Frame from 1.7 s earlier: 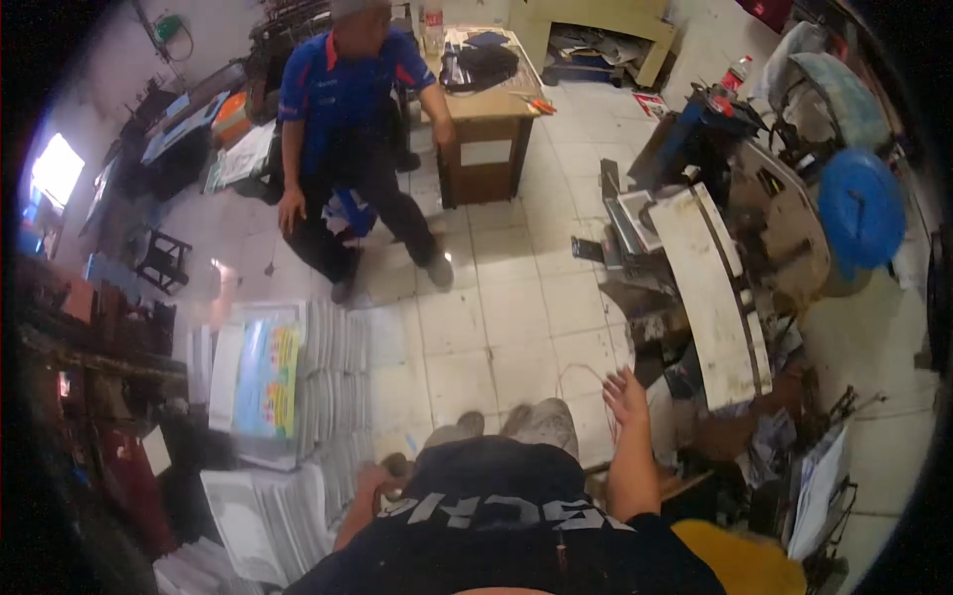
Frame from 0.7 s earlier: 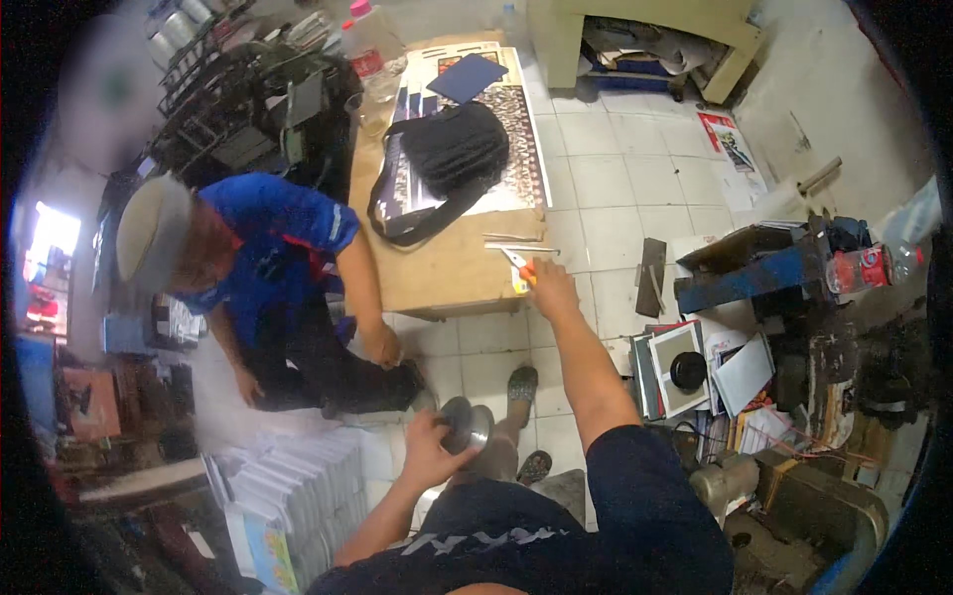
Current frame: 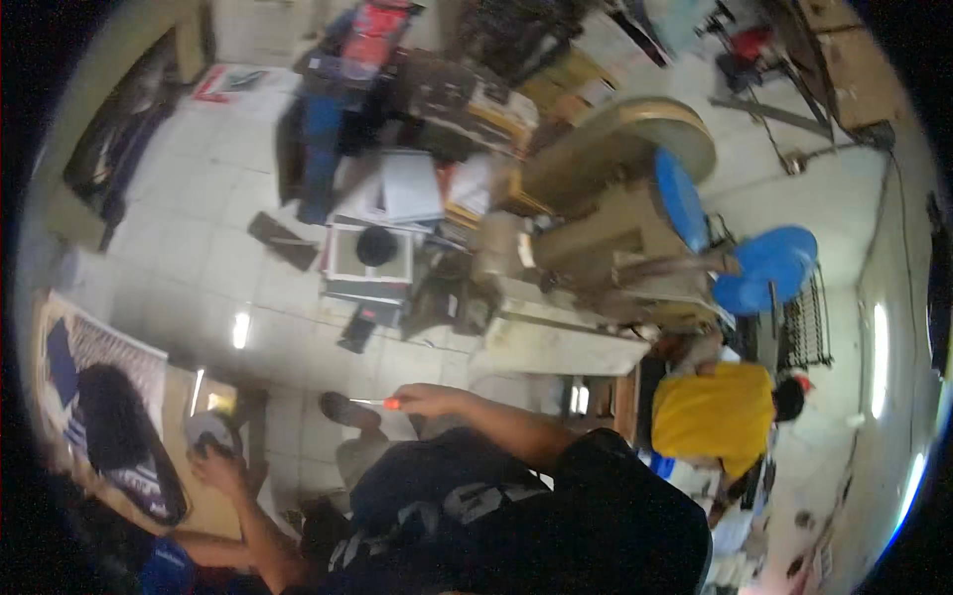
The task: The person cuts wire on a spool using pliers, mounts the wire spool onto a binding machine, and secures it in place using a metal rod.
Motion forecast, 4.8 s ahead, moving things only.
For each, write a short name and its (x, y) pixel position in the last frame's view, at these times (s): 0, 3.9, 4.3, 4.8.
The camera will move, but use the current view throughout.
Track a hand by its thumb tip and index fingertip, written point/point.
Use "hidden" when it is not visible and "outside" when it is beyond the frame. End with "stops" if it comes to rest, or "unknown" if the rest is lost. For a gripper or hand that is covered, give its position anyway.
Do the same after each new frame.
orange-handled long-nose pliers: (387, 403) (526, 433) (547, 440) (536, 451)
left hand: (232, 452)/(205, 443) (383, 463)/(359, 463) (486, 482)/(465, 473) (475, 492)/(453, 486)
right hand: (392, 410)/(395, 402) (529, 448)/(524, 441) (547, 452)/(546, 447) (529, 459)/(531, 450)

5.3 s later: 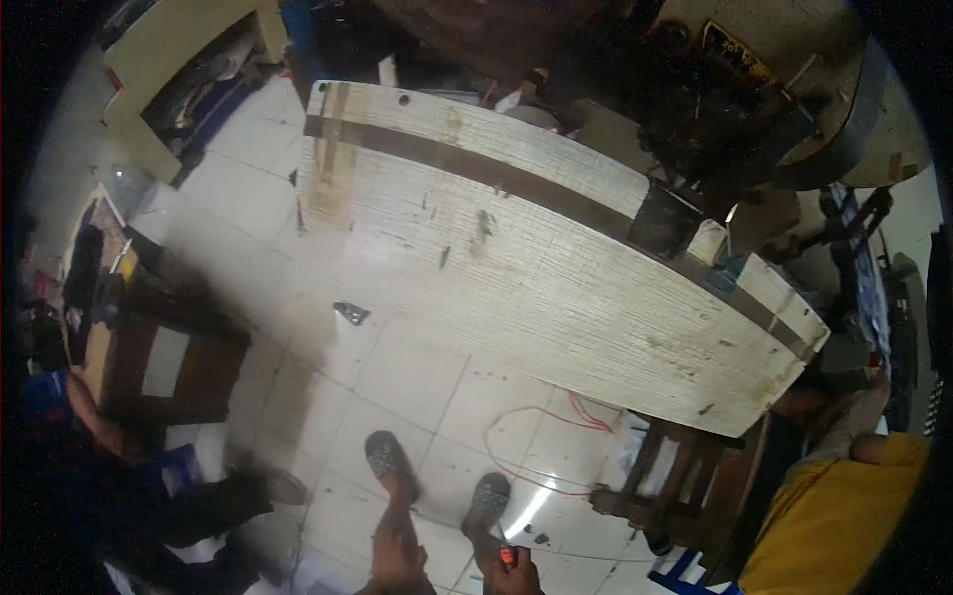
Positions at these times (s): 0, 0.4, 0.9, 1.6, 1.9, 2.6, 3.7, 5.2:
orange-handled long-nose pliers: (506, 553) (506, 555) (508, 553) hidden hidden (592, 473) (608, 427) (543, 457)
left hand: (422, 558)/(399, 531) (412, 551)/(393, 529) (562, 188)/(491, 105) (427, 128)/(364, 65) (424, 100)/(409, 32) unknown
right hand: (490, 566)/(493, 550) (491, 573)/(491, 551) (487, 551)/(496, 540) (469, 529)/(480, 515) (464, 520)/(476, 505) (570, 505)/(592, 471) (533, 493)/(578, 433) (493, 495)/(533, 472)

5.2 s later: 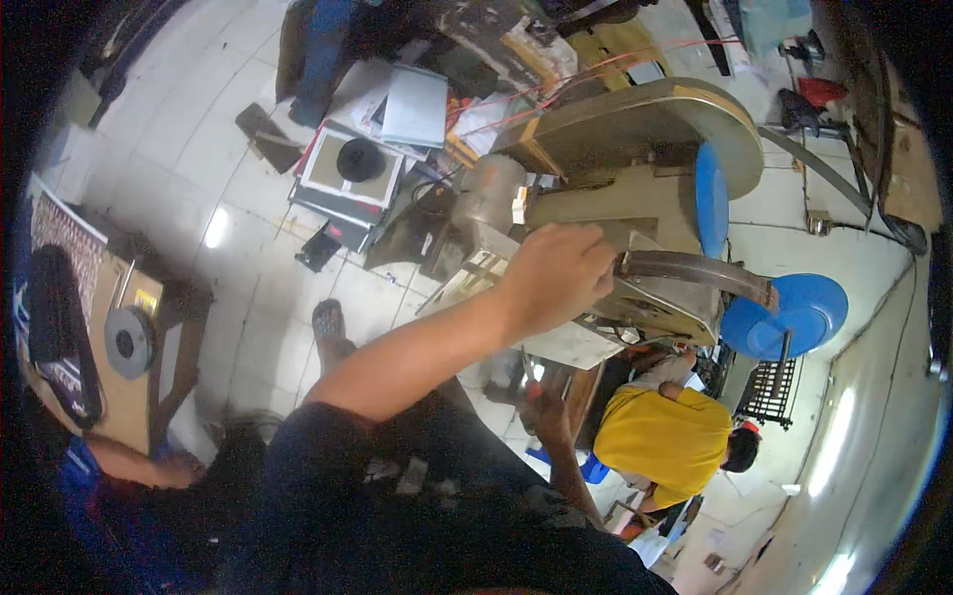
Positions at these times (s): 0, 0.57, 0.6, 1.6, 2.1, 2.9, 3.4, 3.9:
left hand: (604, 271)/(601, 260) (557, 244)/(554, 243) (559, 236)/(556, 232) (404, 191)/(438, 186) (576, 296)/(573, 279) (589, 295)/(601, 266) (569, 292)/(573, 279) (570, 286)/(564, 275)

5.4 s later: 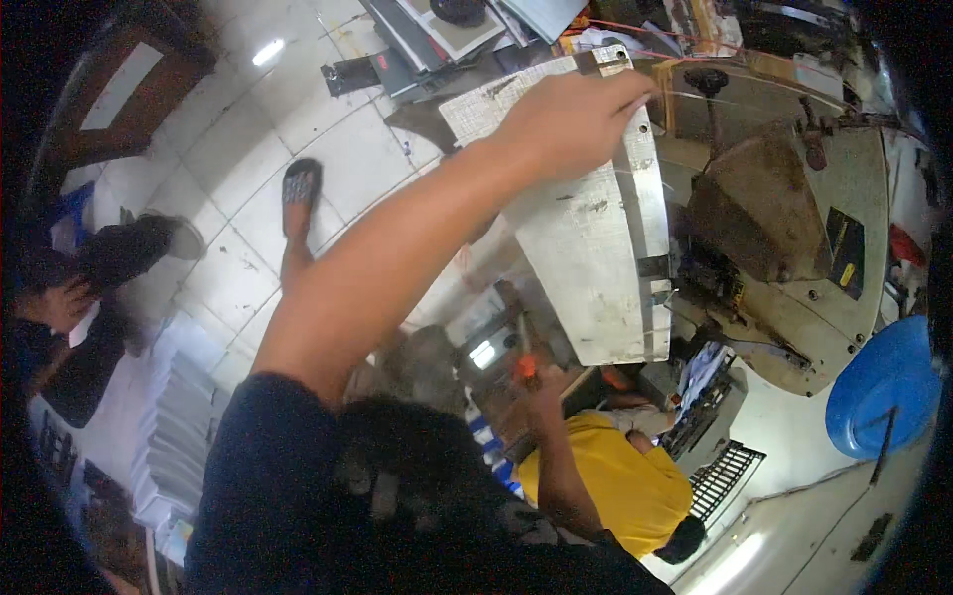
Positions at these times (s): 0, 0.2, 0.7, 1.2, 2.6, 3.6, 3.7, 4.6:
orange-handled long-nose pliers: (526, 361) (515, 374) (472, 375) (448, 371) (644, 245) (647, 213) (646, 212) (623, 254)
thin piece of silver wire: (682, 137) (718, 120) (694, 118) (670, 107) hidden (309, 122) (309, 105) hidden
left hand: (641, 115)/(648, 101) (667, 129)/(675, 106) (602, 144)/(633, 113) (598, 155)/(633, 129) (366, 117)/(397, 151) (366, 27)/(407, 68) (380, 9)/(420, 52) (301, 106)/(327, 131)
right hand: (507, 385)/(516, 371) (502, 391)/(509, 378) (456, 386)/(465, 380) (432, 380)/(440, 372) (620, 274)/(625, 253) (633, 212)/(635, 220) (629, 211)/(629, 219) (605, 257)/(603, 248)

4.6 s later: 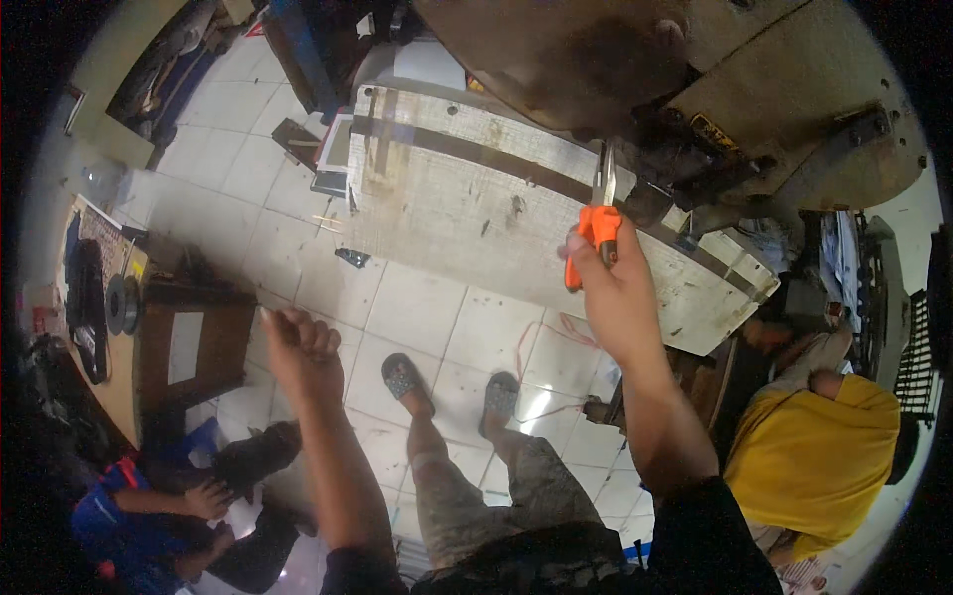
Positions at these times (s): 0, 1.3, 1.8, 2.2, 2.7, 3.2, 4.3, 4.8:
orange-handled long-nose pliers: (600, 219) (606, 225) (598, 219) (609, 232) (520, 231) (540, 424) (271, 221) (493, 79)
left hand: (262, 310)/(289, 315) (313, 287)/(346, 305) (289, 300)/(323, 312) (273, 322)/(308, 333) (318, 289)/(353, 310) (400, 381)/(389, 380) (254, 244)/(245, 225) (157, 325)/(140, 320)
right hand: (577, 240)/(581, 231) (578, 244)/(594, 223) (566, 227)/(583, 210) (579, 241)/(607, 223) (516, 263)/(536, 221) (538, 435)/(536, 428) (256, 228)/(268, 222) (474, 87)/(487, 78)

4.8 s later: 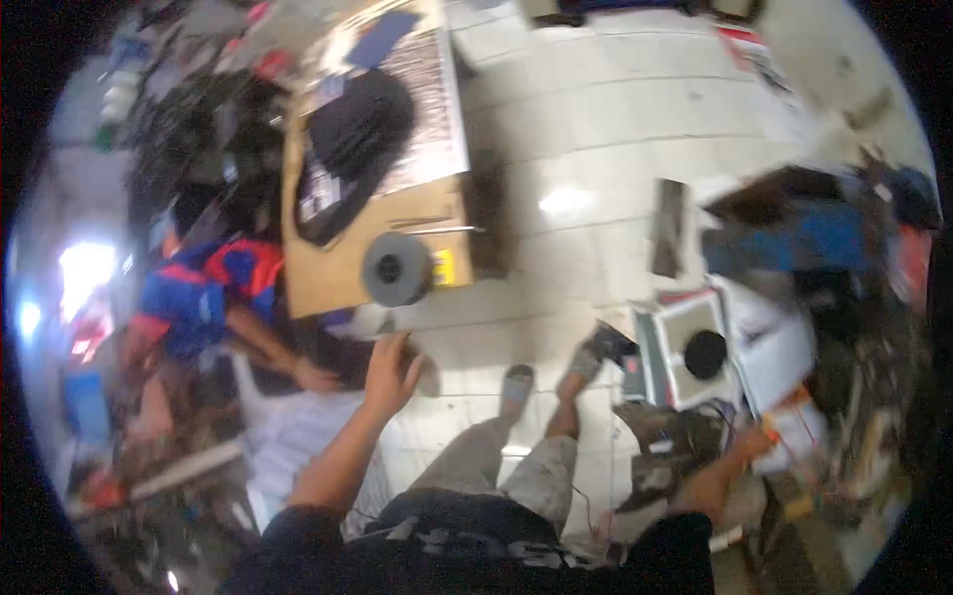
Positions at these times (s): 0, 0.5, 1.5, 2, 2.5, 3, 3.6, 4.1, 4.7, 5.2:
orange-handled long-nose pliers: (770, 433) (781, 391) (446, 463) (482, 575) outside outside hidden hidden outside outside
gray spool of silver wire: (396, 269) (387, 271) (363, 487) (423, 575) outside outside outside outside outside outside
left hand: (421, 359)/(405, 331) (402, 306)/(377, 280) (349, 479)/(391, 468) (401, 573)/(433, 535) outside outside outside outside outside outside
right hand: (760, 418)/(771, 424) (781, 392)/(789, 390) (423, 475)/(446, 441) (455, 580)/(489, 561) outside outside unknown

